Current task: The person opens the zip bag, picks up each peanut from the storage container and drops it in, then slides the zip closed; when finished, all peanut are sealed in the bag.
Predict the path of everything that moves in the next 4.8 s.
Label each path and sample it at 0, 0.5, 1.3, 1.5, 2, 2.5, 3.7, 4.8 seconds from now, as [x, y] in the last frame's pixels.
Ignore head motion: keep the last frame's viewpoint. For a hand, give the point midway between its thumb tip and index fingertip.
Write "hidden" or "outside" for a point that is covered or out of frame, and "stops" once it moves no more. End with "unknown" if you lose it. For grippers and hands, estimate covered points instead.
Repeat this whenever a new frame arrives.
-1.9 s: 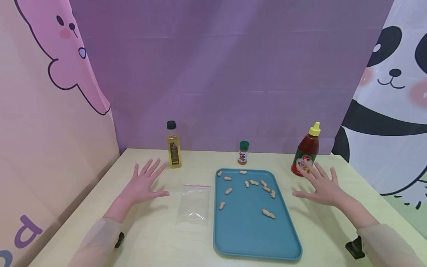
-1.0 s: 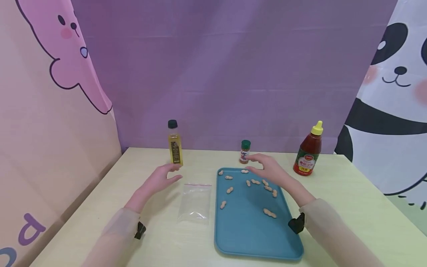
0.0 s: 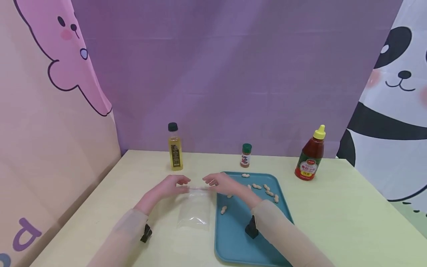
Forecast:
clear zip bag: [195, 207] [194, 208] [194, 195] [193, 193] [200, 192] [202, 186] [196, 194] [198, 185]
left hand: [199, 184] [198, 191] [200, 176] [200, 174] [210, 180] [206, 180] [205, 179] [212, 179]

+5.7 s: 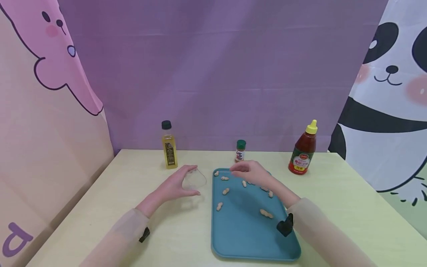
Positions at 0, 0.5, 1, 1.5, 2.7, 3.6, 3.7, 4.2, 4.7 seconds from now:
clear zip bag: [194, 181] [195, 183] [196, 183] [196, 184] [198, 186] [200, 187] [200, 188] [199, 186] [198, 184]
peanut in shell: [261, 182] [261, 182] [261, 182] [260, 182] [251, 174] [209, 182] [207, 182] [205, 184] hidden
left hand: [207, 177] [208, 179] [209, 179] [209, 180] [212, 182] [215, 184] [215, 184] [213, 182] [212, 180]
right hand: [239, 170] [261, 170] [267, 177] [266, 180] [257, 172] [219, 180] [217, 181] [215, 181] [224, 176]

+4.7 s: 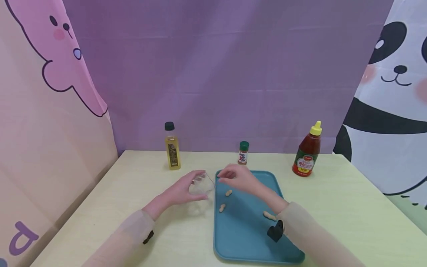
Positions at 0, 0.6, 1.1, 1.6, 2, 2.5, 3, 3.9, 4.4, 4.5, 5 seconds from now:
peanut in shell: [268, 190] [268, 190] [268, 190] [268, 190] [267, 189] [266, 189] [266, 186] [238, 182] [218, 182] [215, 183] [211, 185]
right hand: [227, 177] [260, 176] [270, 183] [272, 187] [272, 187] [272, 188] [271, 184] [244, 182] [225, 181] [222, 182] [219, 183]

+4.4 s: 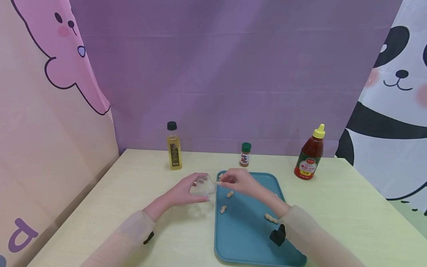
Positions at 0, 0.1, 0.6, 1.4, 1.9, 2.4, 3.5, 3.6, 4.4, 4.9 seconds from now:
peanut in shell: [276, 198] [276, 198] [276, 198] [276, 198] [276, 198] [276, 198] [272, 200] [272, 199] [269, 195] [251, 192]
right hand: [227, 182] [224, 183] [221, 184] [238, 183] [262, 185] [277, 191] [279, 196] [278, 197] [274, 193] [258, 189]

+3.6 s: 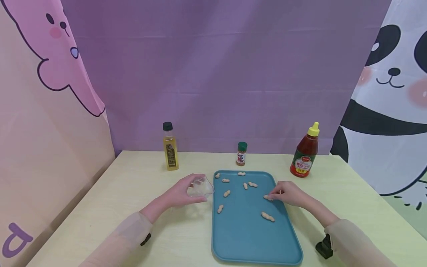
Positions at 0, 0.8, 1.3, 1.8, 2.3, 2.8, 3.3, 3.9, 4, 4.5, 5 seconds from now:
peanut in shell: [268, 197] [265, 193] [248, 190] [227, 184] [210, 185] [207, 186] hidden hidden hidden hidden hidden
right hand: [274, 195] [270, 191] [254, 187] [234, 184] [219, 184] [217, 184] [223, 183] [254, 192] [258, 194] [271, 208] [271, 213]

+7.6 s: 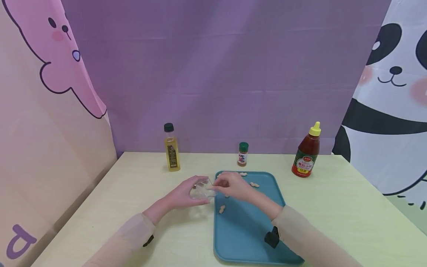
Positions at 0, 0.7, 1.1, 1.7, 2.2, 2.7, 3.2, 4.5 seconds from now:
peanut in shell: [255, 185] [255, 185] [255, 185] [255, 185] [252, 187] [252, 189] [250, 191] [216, 186]
right hand: [221, 187] [224, 184] [242, 176] [257, 176] [258, 184] [260, 185] [258, 188] [224, 184]

